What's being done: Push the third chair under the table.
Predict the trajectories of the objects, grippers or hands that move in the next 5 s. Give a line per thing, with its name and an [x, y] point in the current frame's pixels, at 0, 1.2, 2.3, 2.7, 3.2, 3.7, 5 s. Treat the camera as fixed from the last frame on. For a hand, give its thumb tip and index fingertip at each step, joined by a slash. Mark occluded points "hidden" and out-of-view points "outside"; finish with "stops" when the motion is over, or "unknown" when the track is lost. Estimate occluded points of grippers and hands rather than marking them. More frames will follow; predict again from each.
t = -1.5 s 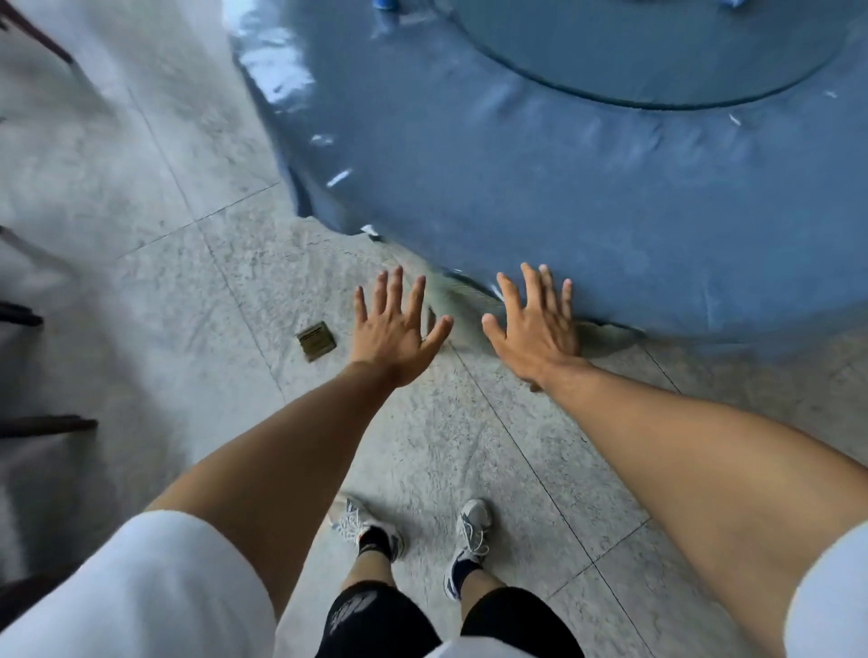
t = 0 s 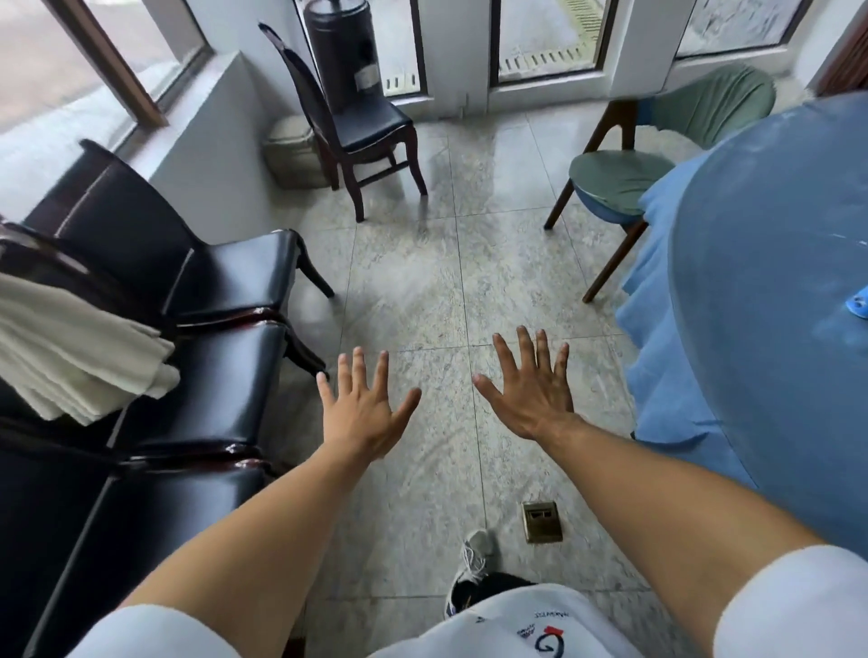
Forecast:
left hand: [416, 386]/[381, 347] [447, 145]/[431, 141] [511, 47]/[500, 48] [515, 27]/[508, 28] [561, 3]/[559, 2] outside [805, 20]/[830, 30]
right hand: [479, 374]/[502, 332] [474, 150]/[493, 143] [530, 50]/[545, 48] [537, 24]/[553, 24] [575, 7]/[591, 10] outside/[660, 6] [790, 26]/[791, 43]

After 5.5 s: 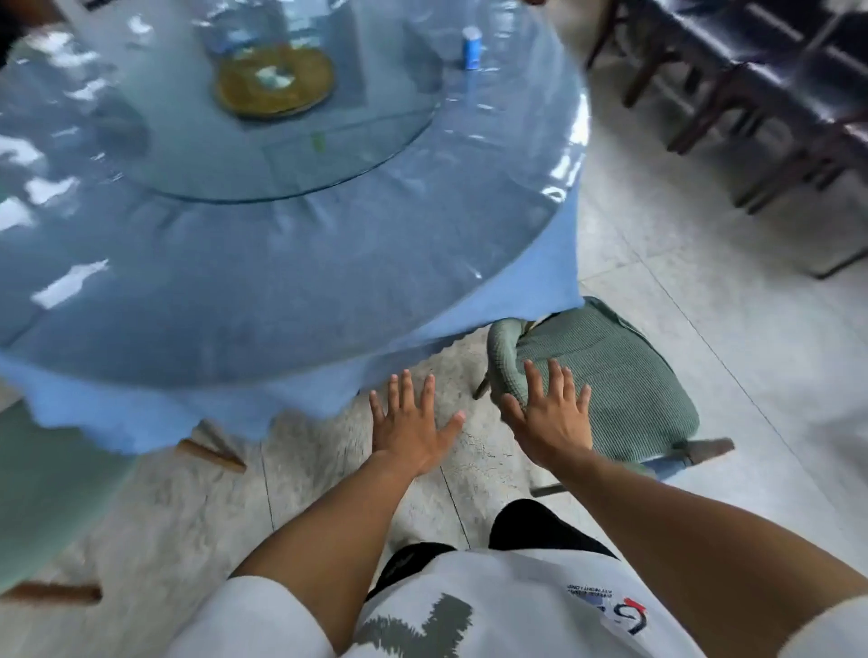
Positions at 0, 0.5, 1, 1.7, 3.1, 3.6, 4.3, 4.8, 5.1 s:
left hand: [462, 408]/[430, 369] [534, 357]/[529, 318] [522, 369]/[529, 349] [523, 379]/[506, 380] [626, 518]/[606, 521] [705, 590]/[673, 591] [786, 620]/[749, 621] [713, 495]/[699, 504] [694, 429]/[678, 441]
right hand: [510, 392]/[533, 360] [571, 364]/[600, 360] [546, 396]/[556, 414] [556, 422]/[547, 441] [706, 561]/[701, 569] [793, 618]/[785, 621] [850, 591]/[845, 592] [767, 457]/[766, 461] [739, 392]/[734, 397]

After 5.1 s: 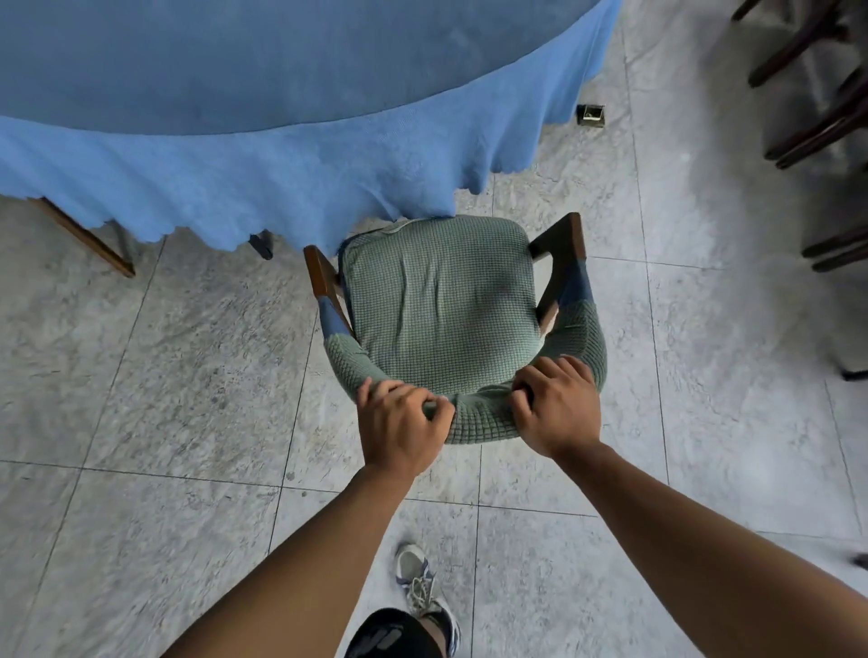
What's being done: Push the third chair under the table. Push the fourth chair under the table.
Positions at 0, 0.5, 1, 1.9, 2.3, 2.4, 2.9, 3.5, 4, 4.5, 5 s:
left hand: [439, 399]/[430, 409] [477, 307]/[455, 308] [479, 256]/[445, 252] [464, 189]/[427, 164] [442, 153]/[415, 112] [436, 145]/[411, 101] [412, 111]/[388, 72] [399, 92]/[379, 67] [403, 93]/[380, 71] [382, 87]/[347, 82] [106, 150]/[61, 168]
right hand: [522, 385]/[524, 393] [546, 286]/[553, 293] [542, 231]/[548, 239] [510, 186]/[503, 160] [484, 134]/[477, 110] [478, 126]/[472, 102] [460, 91]/[452, 73] [446, 76]/[435, 57] [446, 77]/[437, 59] [415, 75]/[412, 56] [140, 99]/[146, 89]

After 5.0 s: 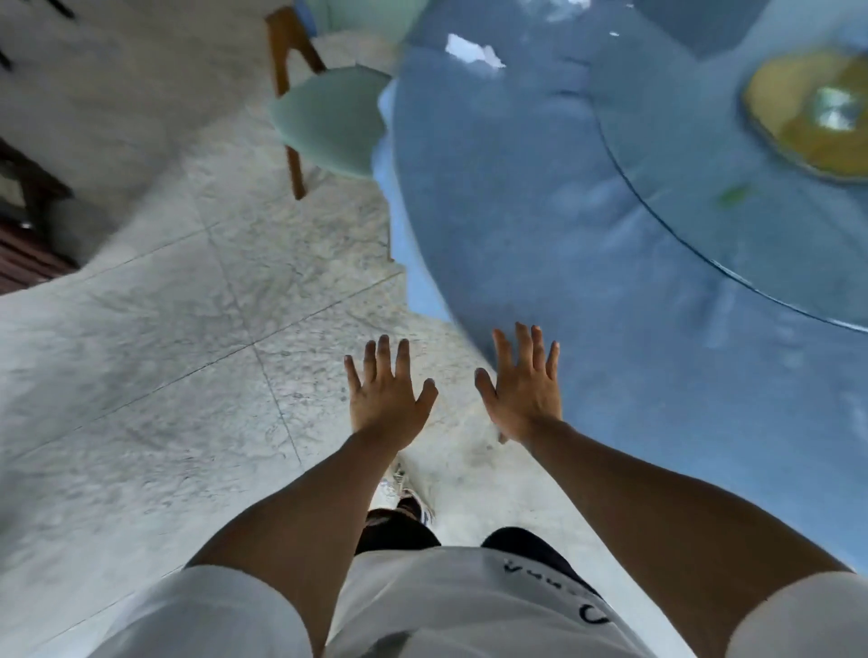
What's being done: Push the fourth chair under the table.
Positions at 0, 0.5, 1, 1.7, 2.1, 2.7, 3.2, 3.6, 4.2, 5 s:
left hand: [428, 378]/[400, 338] [256, 270]/[227, 242] [186, 118]/[158, 106] [126, 25]/[107, 15] outside outside outside outside outside outside
right hand: [482, 368]/[499, 333] [301, 253]/[320, 221] [230, 105]/[252, 92] [166, 16]/[188, 2] outside outside outside outside outside outside

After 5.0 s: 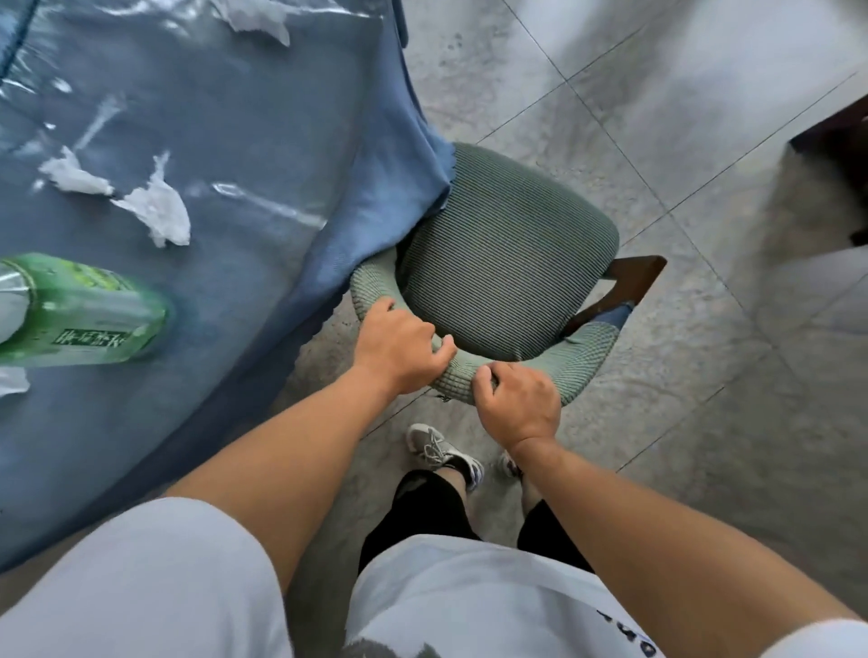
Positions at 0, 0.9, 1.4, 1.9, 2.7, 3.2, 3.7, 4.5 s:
left hand: [446, 334]/[410, 351] [637, 393]/[608, 428] [739, 321]/[702, 361] [671, 238]/[644, 270] [617, 160]/[575, 197] [565, 148]/[516, 171] [457, 119]/[407, 132] [349, 115]/[301, 112]
right hand: [487, 365]/[488, 389] [683, 391]/[682, 395] [769, 294]/[768, 298] [694, 193]/[696, 193] [639, 140]/[608, 145] [585, 124]/[562, 124] [471, 90]/[441, 78] [367, 74]/[339, 64]

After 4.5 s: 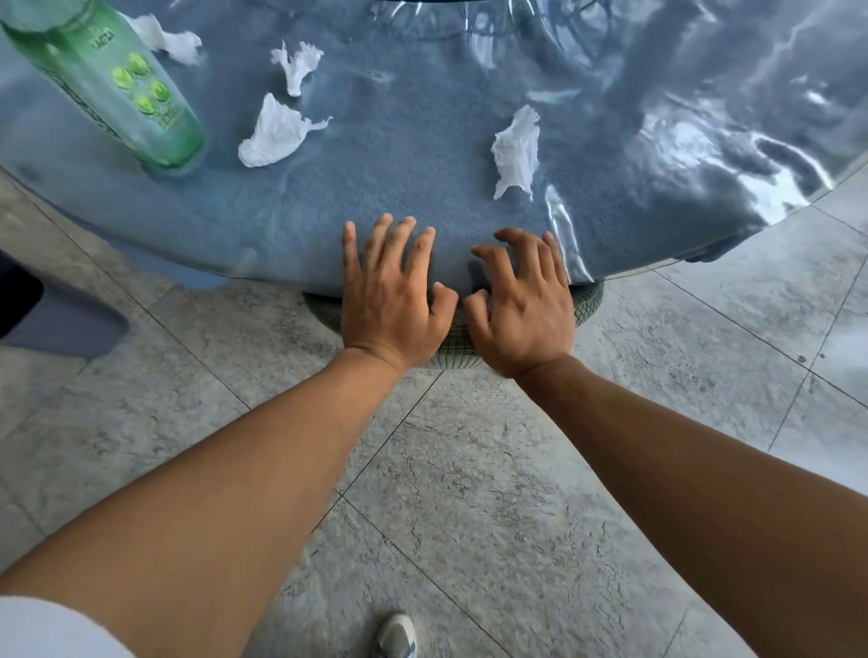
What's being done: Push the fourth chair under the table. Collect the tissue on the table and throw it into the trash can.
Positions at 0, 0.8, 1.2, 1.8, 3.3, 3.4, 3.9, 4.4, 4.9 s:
crumpled white tissue: [515, 152] [515, 152] [515, 152] [515, 152] [513, 127] [510, 133] [437, 136] [327, 83] [148, 154]
crumpled white tissue: [277, 133] [277, 133] [277, 133] [277, 133] [303, 141] [297, 134] [315, 86] [288, 133] [134, 146]
small crumpled white tissue: [297, 64] [297, 64] [297, 64] [297, 64] [297, 64] [297, 64] [305, 61] [283, 125] [127, 140]
left hand: [430, 281]/[416, 231] [424, 290]/[392, 244] [224, 417]/[206, 321] [97, 425]/[69, 282] [262, 168]/[278, 151] [268, 163]/[268, 144] [295, 85]/[302, 95] [285, 138]/[298, 115] [133, 109]/[177, 97]
right hand: [482, 287]/[488, 255] [450, 305]/[475, 273] [368, 423]/[423, 331] [324, 386]/[411, 271] [506, 164]/[513, 132] [500, 152]/[504, 140] [443, 134]/[436, 143] [327, 79]/[324, 79] [160, 130]/[161, 125]

